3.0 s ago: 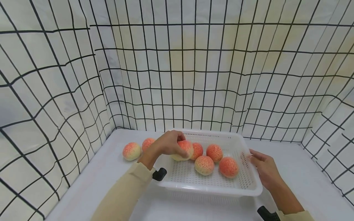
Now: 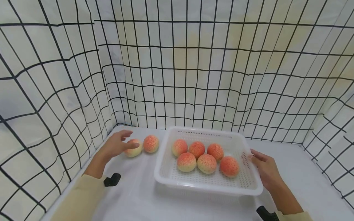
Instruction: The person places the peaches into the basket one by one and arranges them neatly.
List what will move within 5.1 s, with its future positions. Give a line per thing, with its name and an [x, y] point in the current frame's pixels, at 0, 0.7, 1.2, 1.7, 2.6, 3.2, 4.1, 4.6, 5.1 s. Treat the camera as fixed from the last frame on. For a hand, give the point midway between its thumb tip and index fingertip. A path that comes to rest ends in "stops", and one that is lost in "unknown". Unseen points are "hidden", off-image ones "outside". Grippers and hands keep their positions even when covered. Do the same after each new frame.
pink and yellow peach: [133, 148] [133, 148] [133, 148] [130, 146] [139, 143] [151, 142] [180, 145] [195, 148] [209, 153]
left hand: [131, 138] [129, 144] [129, 145] [127, 142] [136, 139] [149, 140] [177, 143] [193, 147] [205, 151]

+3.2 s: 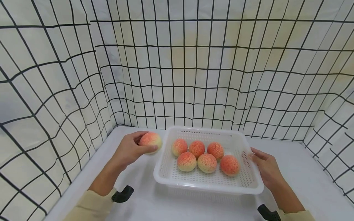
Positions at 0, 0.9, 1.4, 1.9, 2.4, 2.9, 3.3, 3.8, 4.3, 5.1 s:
pink and yellow peach: [150, 142] [179, 145] [195, 148] [209, 152] [218, 160] [223, 165] [223, 166] [224, 169] [223, 174] [219, 177]
left hand: [149, 140] [177, 143] [192, 147] [205, 151] [213, 159] [218, 166] [218, 166] [219, 169] [217, 175] [216, 167]

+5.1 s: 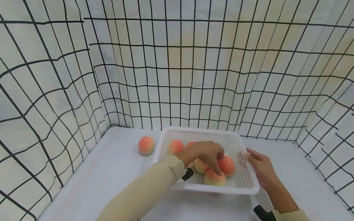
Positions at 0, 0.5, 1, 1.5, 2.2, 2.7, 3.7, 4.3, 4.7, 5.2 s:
pink and yellow peach: [146, 145] [146, 145] [146, 145] [147, 144] [147, 144] [146, 142] [146, 137] [153, 140] [159, 143] [166, 146]
left hand: [212, 168] [177, 139] [141, 138] [143, 141] [142, 140] [142, 139] [142, 135] [150, 138] [157, 142] [164, 144]

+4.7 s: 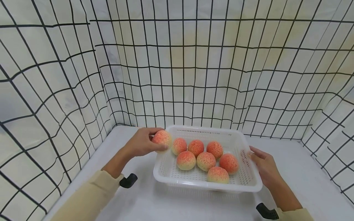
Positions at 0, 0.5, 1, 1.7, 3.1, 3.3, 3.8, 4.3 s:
pink and yellow peach: [162, 141] [169, 143] [177, 146] [187, 151] [197, 162] [197, 163] [197, 167] [199, 170]
left hand: [160, 140] [167, 142] [176, 146] [186, 150] [195, 162] [195, 164] [194, 168] [195, 172]

